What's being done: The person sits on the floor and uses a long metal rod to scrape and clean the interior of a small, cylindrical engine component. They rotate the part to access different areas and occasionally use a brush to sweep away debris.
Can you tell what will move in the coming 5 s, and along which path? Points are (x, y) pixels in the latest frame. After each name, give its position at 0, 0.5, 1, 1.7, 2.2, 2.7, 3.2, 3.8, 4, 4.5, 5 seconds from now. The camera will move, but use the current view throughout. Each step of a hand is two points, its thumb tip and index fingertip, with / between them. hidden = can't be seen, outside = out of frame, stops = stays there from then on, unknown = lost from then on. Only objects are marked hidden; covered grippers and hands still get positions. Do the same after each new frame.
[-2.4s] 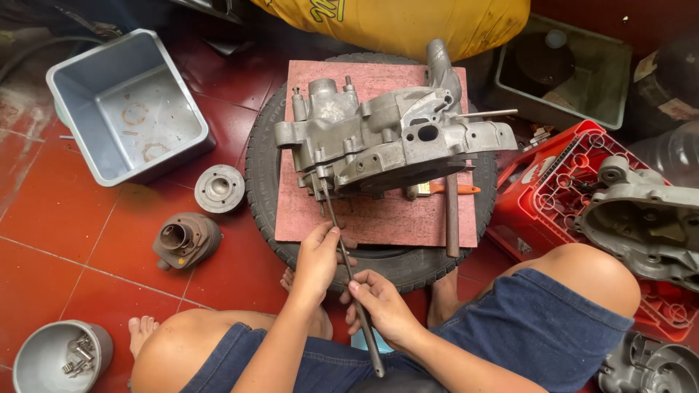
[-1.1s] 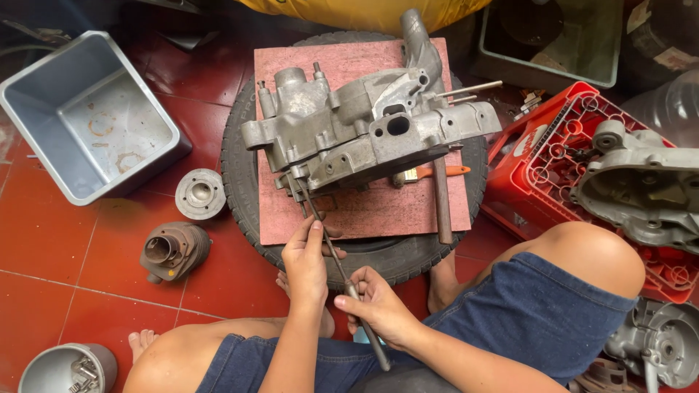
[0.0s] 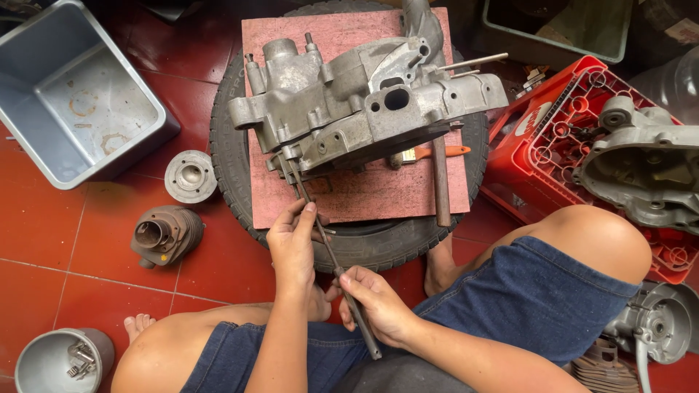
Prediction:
long metal rod with socket handle: (335, 263) (338, 261) (338, 260) (341, 262) (341, 258) (344, 263) (342, 262) (339, 262) (336, 258) (318, 271) (318, 266)
left hand: (310, 208)/(312, 200) (320, 211)/(313, 200) (315, 212)/(319, 199) (316, 212)/(314, 199) (317, 209)/(316, 197) (318, 209)/(314, 196) (313, 213)/(322, 198) (315, 216)/(320, 203) (309, 219)/(318, 205) (299, 224)/(306, 213) (305, 220)/(312, 207)
right hand: (346, 273)/(339, 286) (356, 266)/(337, 285) (354, 269)/(337, 284) (351, 271)/(346, 283) (357, 264)/(338, 286) (361, 263)/(342, 286) (359, 265)/(341, 285) (350, 272)/(346, 282) (347, 274)/(346, 279) (327, 283)/(321, 286) (325, 280)/(320, 283)

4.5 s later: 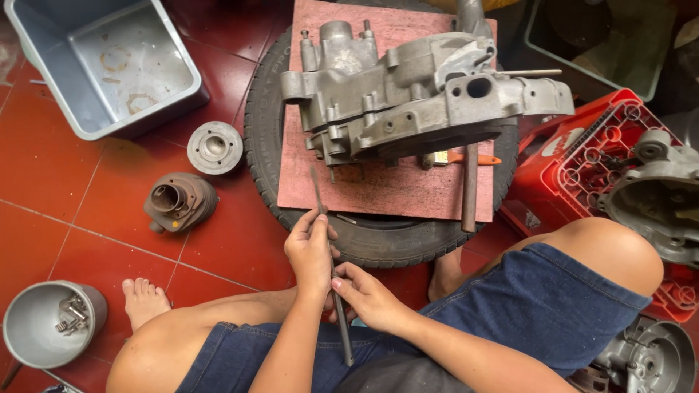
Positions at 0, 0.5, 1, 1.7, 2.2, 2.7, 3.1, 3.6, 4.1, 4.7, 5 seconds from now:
long metal rod with socket handle: (332, 266) (331, 262) (332, 262) (332, 264) (327, 262) (346, 250) (379, 203) (374, 193) stops
left hand: (320, 218)/(327, 209) (326, 215)/(333, 204) (324, 212)/(332, 202) (326, 203)/(339, 198) (322, 201)/(339, 196) (331, 206)/(338, 197) (346, 213)/(344, 207) (321, 200)/(326, 198) (291, 200)/(334, 188) (286, 206)/(344, 183) (281, 213)/(327, 209)
right hand: (337, 280)/(329, 284) (335, 277)/(329, 280) (336, 274)/(330, 280) (341, 265)/(327, 286) (340, 266)/(331, 310) (351, 278)/(355, 287) (401, 221)/(402, 207) (359, 207)/(363, 220) (350, 196)/(369, 160) (377, 224)/(363, 193) (357, 233)/(351, 196)

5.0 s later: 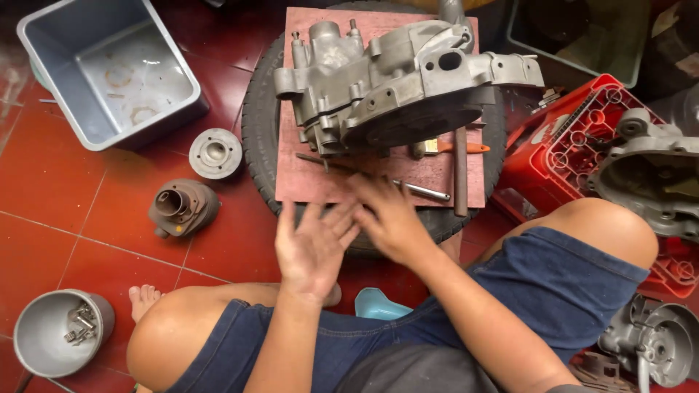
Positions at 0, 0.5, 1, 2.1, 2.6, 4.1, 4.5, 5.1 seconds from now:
rusty finned engine cylinder: (182, 209) (182, 209) (182, 209) (229, 222) (230, 226) (347, 221) (334, 217) (330, 213)
left hand: (278, 198)/(323, 193) (310, 196)/(348, 185) (240, 187)/(296, 158) (207, 231)/(202, 248) (199, 248)/(203, 265) (349, 221)/(313, 196) (324, 226)/(301, 205) (307, 223)/(297, 203)
right hand: (353, 215)/(347, 181) (349, 238)/(333, 249) (342, 201)/(345, 147) (236, 243)/(217, 218) (242, 238)/(242, 226) (373, 229)/(375, 241) (350, 228)/(357, 232) (336, 227)/(349, 227)

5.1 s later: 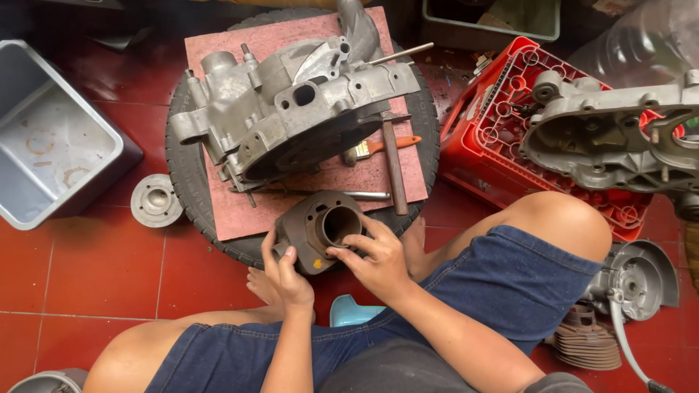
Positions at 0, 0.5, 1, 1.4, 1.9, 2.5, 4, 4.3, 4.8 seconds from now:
rusty finned engine cylinder: (320, 230) (334, 218) (337, 213) (347, 214) (337, 214) (319, 220) (328, 241) (336, 242) (343, 228)
orange-handled paintbrush: (378, 146) (378, 146) (378, 146) (378, 146) (444, 143) (494, 135) (346, 206) (325, 153) (372, 133)
left hand: (298, 246)/(284, 224) (297, 226)/(288, 216) (327, 222)/(296, 203) (367, 231)/(333, 196) (360, 222)/(324, 196) (304, 217)/(277, 208) (325, 238)/(301, 213) (331, 235)/(308, 219) (370, 235)/(350, 212)
right hand: (328, 247)/(343, 244) (332, 232)/(347, 229) (407, 193)/(402, 181) (416, 160)/(411, 139) (419, 164)/(421, 154) (436, 138)/(439, 137) (359, 243)/(361, 239) (381, 189)/(380, 188) (396, 180)/(393, 180)

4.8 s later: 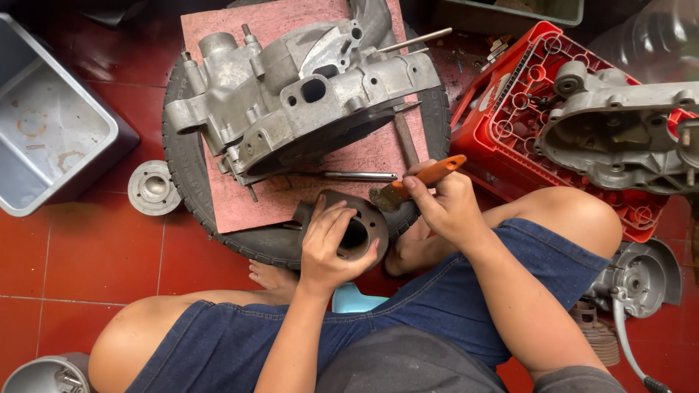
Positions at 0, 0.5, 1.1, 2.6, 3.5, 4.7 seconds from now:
rusty finned engine cylinder: (347, 227) (350, 222) (347, 221) (339, 230) (341, 224) (334, 212)
orange-handled paintbrush: (418, 181) (413, 178) (396, 183) (290, 201) (391, 150) (405, 156)
left hand: (376, 234)/(356, 210) (378, 236)/(330, 209) (369, 248)/(344, 211) (347, 265)/(304, 253) (303, 258)/(280, 244) (361, 219)/(329, 195)
right hand: (405, 179)/(402, 178) (395, 187)/(397, 178) (393, 194)/(395, 186) (320, 206)/(314, 196) (405, 165)/(420, 166) (383, 158)/(387, 151)

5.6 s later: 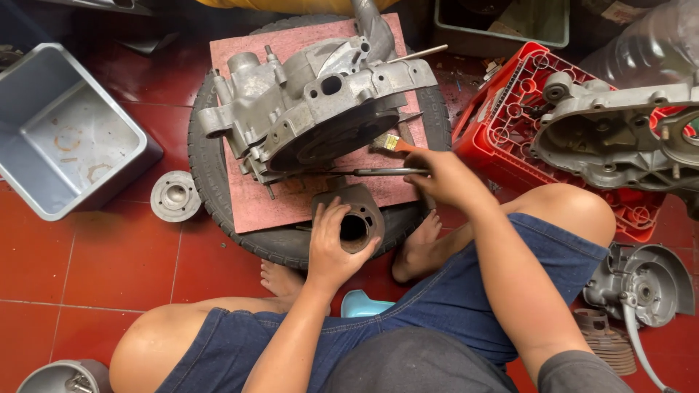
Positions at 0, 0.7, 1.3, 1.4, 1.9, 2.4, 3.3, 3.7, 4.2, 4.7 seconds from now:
long metal rod with socket handle: (354, 172) (416, 217) (410, 228) (411, 236) (409, 236) (426, 234) (422, 212) (433, 203) (435, 183) (467, 199)
rusty finned engine cylinder: (348, 217) (354, 231) (353, 227) (354, 226) (346, 215) (347, 214) (349, 214) (364, 204) (367, 196) (368, 201)
left hand: (378, 237)/(350, 207) (367, 224)/(379, 203) (365, 226)/(379, 208) (368, 226)/(376, 208) (361, 229)/(373, 212) (377, 241)/(390, 225) (376, 235)/(355, 206) (386, 228)/(366, 196) (388, 220)/(366, 189) (256, 193)/(247, 193)
right hand: (411, 180)/(406, 165) (434, 211)/(445, 192) (391, 245)/(408, 223) (389, 254)/(408, 235) (403, 254)/(372, 238) (389, 262)/(404, 235) (397, 226)/(403, 236) (397, 212)/(406, 225) (400, 197)/(408, 208) (443, 196)/(431, 202)

